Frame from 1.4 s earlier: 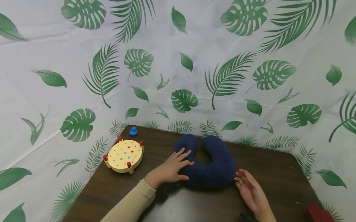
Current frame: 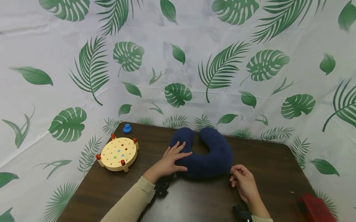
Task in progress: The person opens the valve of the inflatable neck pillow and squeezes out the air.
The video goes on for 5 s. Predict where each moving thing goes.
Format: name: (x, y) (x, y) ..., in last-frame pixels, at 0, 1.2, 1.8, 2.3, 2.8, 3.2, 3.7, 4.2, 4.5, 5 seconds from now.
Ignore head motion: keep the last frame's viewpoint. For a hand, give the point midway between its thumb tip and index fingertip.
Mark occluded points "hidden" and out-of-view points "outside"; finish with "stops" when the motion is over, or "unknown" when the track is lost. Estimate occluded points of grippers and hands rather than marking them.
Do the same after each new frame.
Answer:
navy inflatable neck pillow: (202, 161) (201, 158) (201, 156) (202, 155) (202, 155) (201, 156) (199, 156) stops
right hand: (232, 168) (211, 173) (185, 173) (179, 173) (184, 173) (211, 157) (208, 164) (207, 159) (206, 159) (204, 161)

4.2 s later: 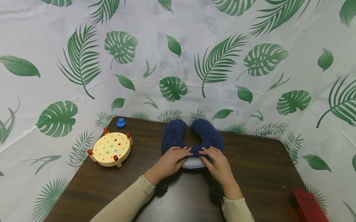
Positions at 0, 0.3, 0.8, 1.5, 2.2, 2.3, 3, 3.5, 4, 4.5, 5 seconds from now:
right hand: (202, 155) (201, 155) (199, 157) (198, 162) (199, 162) (200, 162) (199, 157) (194, 158) (195, 160) stops

